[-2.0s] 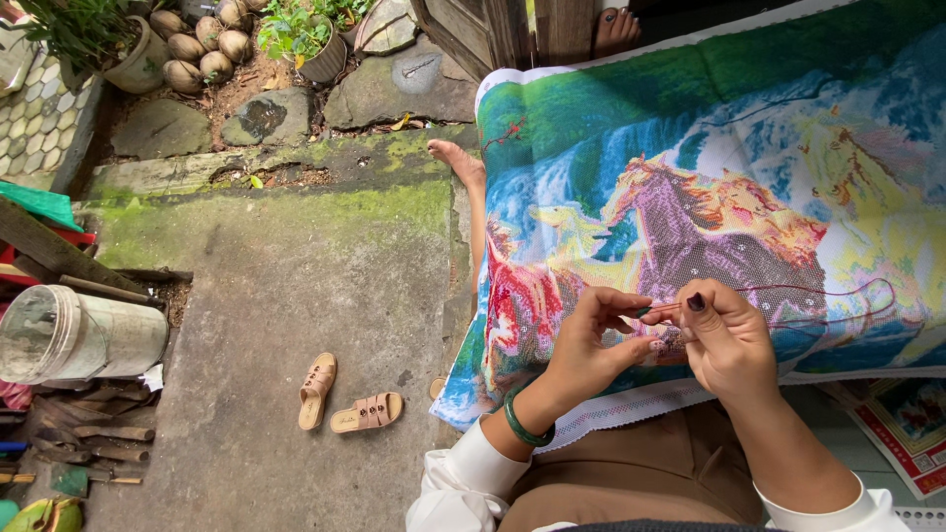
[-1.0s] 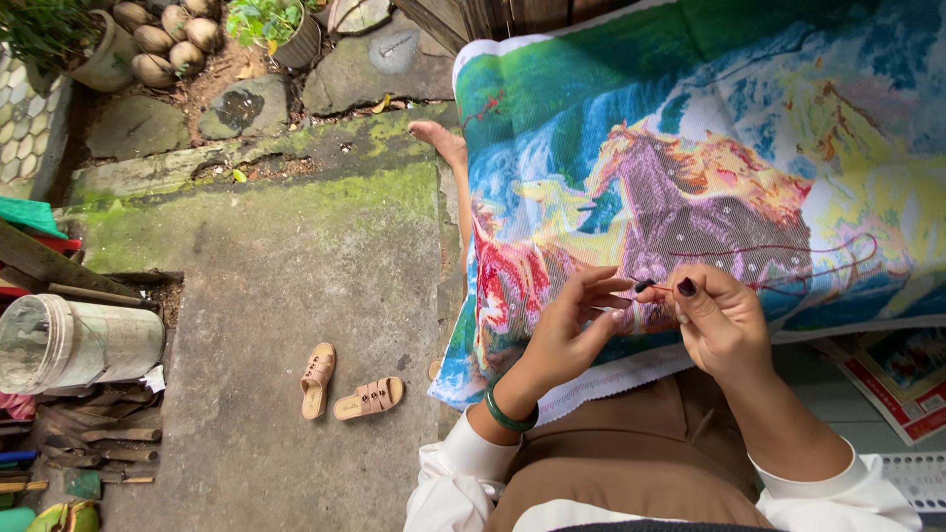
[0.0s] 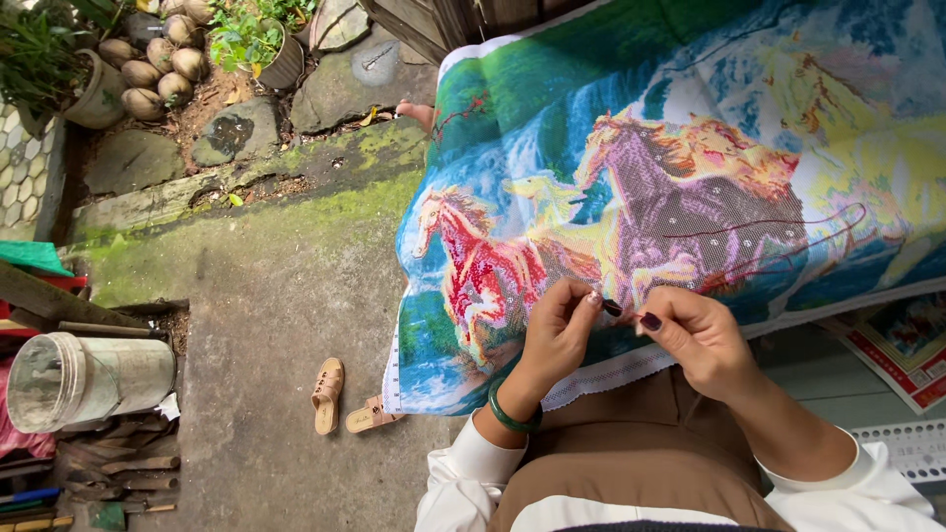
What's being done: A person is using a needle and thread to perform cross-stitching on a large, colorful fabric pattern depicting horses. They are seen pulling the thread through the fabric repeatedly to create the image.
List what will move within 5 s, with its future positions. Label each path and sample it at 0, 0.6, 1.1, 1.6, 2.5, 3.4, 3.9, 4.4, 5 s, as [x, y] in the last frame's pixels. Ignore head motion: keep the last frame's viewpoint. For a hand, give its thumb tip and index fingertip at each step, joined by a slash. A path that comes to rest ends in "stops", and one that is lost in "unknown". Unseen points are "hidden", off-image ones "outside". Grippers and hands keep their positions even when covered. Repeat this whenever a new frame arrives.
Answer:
dark green needle threader: [610, 307] [599, 299] [586, 276] [591, 275] hidden [603, 304] [610, 304] [617, 305] [608, 313]
left hand: [594, 297]/[599, 299] [581, 298]/[582, 304] [564, 279]/[565, 285] [593, 288]/[597, 283] [598, 306]/[605, 305] [592, 297]/[604, 293] [604, 321]/[604, 315] [588, 304]/[594, 272] [601, 310]/[607, 298]
right hand: [643, 306]/[654, 342] [644, 272]/[673, 295] [641, 298]/[651, 302] [625, 314]/[601, 303] [606, 306]/[596, 299] [606, 300]/[600, 297] [615, 311]/[616, 317] [623, 305]/[615, 303] [622, 302]/[616, 304]

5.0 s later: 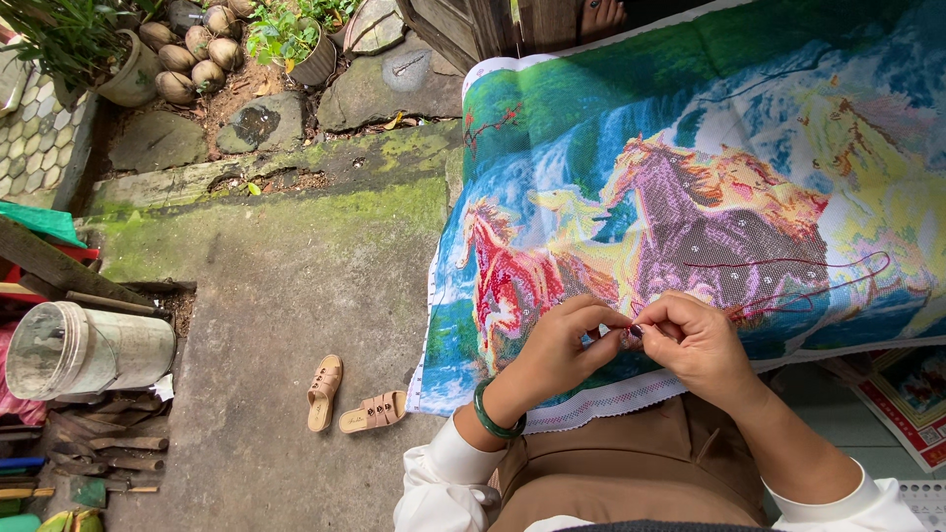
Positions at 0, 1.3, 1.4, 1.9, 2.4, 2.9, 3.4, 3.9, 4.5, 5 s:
dark green needle threader: [627, 337] [628, 343] [620, 325] [602, 277] [610, 287] [618, 296] [627, 305] [627, 321] [629, 318] hidden
thin silver sewing needle: hidden hidden hidden [622, 342] [621, 309] [618, 312] hidden hidden hidden hidden
left hand: [621, 334]/[628, 322] [617, 353]/[621, 351] [611, 340]/[615, 338] [599, 301]/[603, 295] [613, 315]/[627, 306] [604, 303]/[614, 300] [611, 308]/[618, 308] [610, 315]/[623, 307] [616, 311]/[629, 303] [616, 318]/[605, 289]
right hand: [641, 328]/[636, 328] [685, 299]/[673, 316] [685, 300]/[676, 317] [642, 330]/[635, 328] [633, 309]/[619, 303] [640, 310]/[628, 299] [657, 309]/[656, 275] [630, 313]/[623, 315] [630, 312]/[630, 309] [630, 319]/[626, 316]

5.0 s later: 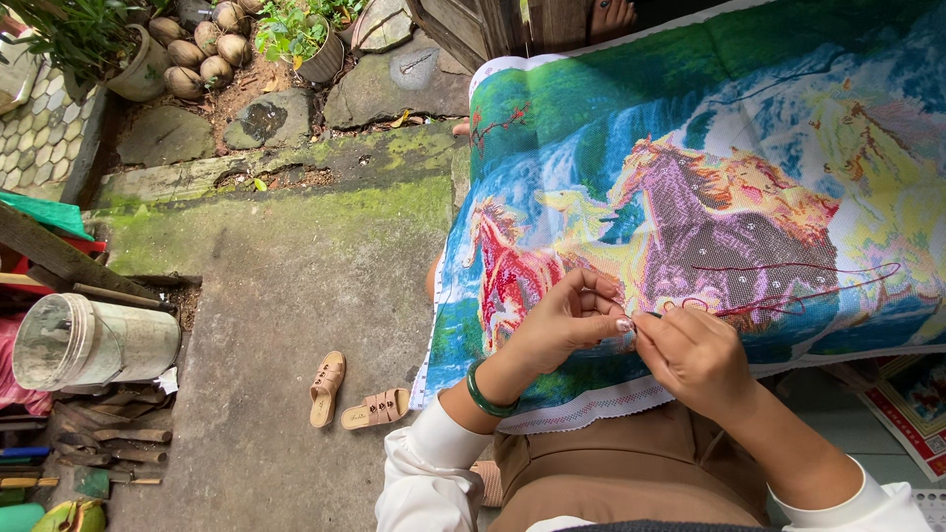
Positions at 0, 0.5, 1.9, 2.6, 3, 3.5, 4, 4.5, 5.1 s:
dark green needle threader: hidden hidden hidden [637, 346] [624, 341] [634, 346] [616, 336] [626, 334] hidden
left hand: [623, 323]/[612, 293] [614, 337]/[622, 302] [632, 347]/[640, 344] [623, 339]/[625, 337] [608, 326]/[607, 330] [622, 337]/[625, 336] [608, 319]/[612, 319] [638, 355]/[629, 310] [636, 355]/[632, 337]
right hand: [638, 325]/[633, 322] [643, 334]/[633, 330] [647, 349]/[648, 353] [652, 338]/[648, 342] [701, 322]/[696, 329] [682, 314]/[676, 328] [665, 320]/[660, 336] [662, 322]/[656, 339] [667, 325]/[652, 337]

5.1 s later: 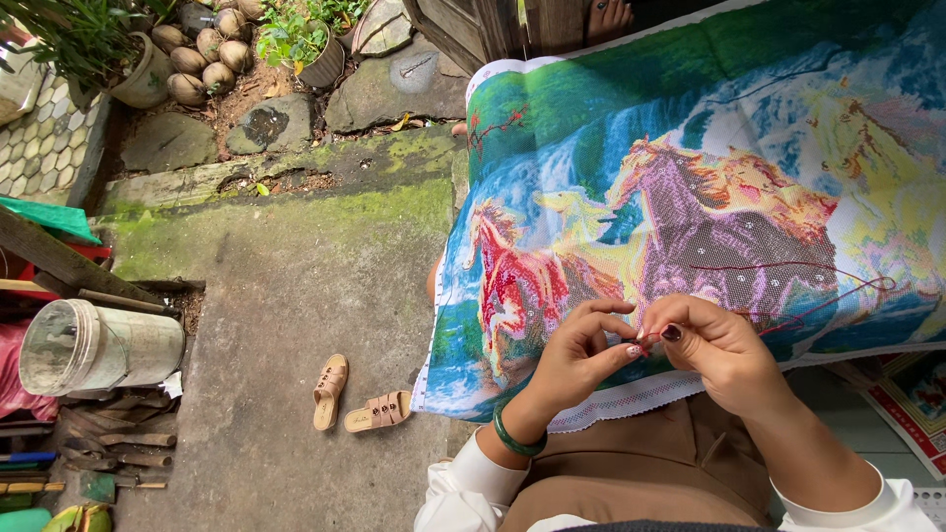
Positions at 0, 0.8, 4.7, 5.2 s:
red embroidery thread: [835, 300] [838, 302] [737, 349] [743, 347]
left hand: [634, 353]/[630, 335] [608, 359]/[610, 353] unknown
right hand: [664, 323]/[649, 334] [621, 360]/[612, 349] [853, 525]/[866, 514] unknown

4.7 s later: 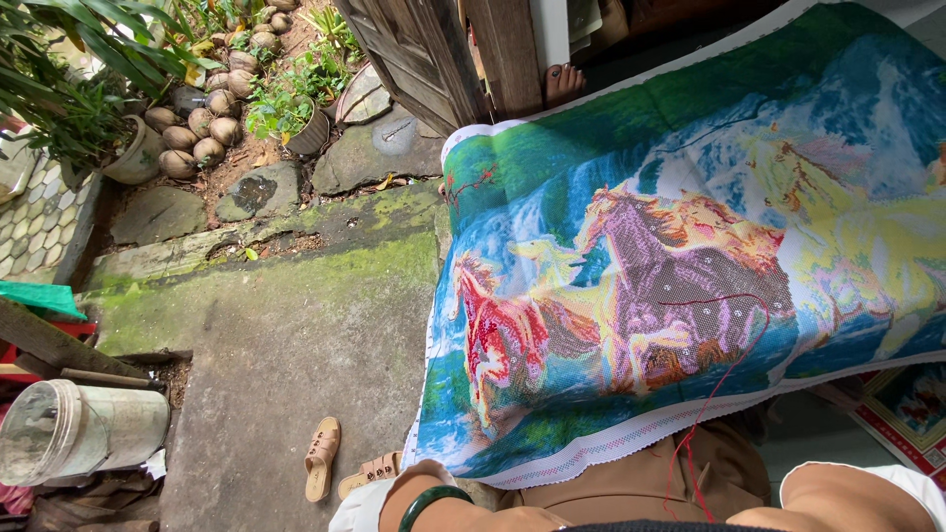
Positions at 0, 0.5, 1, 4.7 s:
red embroidery thread: [724, 377] [725, 376] [726, 375] [919, 413]

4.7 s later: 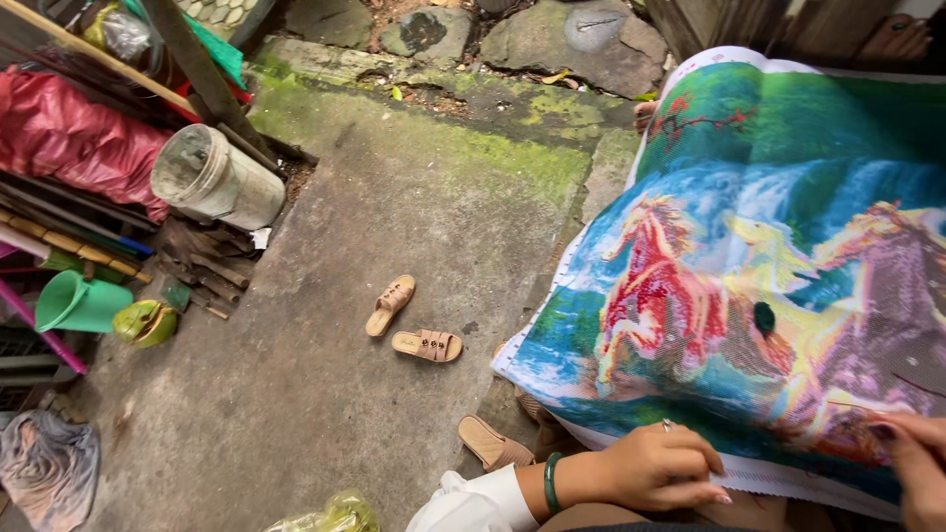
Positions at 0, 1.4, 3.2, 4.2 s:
dark green needle threader: [764, 318] [764, 318] [567, 292] [614, 335]
red embroidery thread: [909, 384] [798, 340] [759, 422] [769, 238]
thin silver sewing needle: [848, 406] hidden [825, 161] hidden
left hand: [721, 500]/[701, 488] [386, 370]/[388, 368] [562, 291]/[544, 276] [599, 345]/[599, 335]
right hand: [890, 430]/[877, 415] [922, 470]/[912, 464] [815, 164]/[827, 150] [622, 348]/[616, 336]

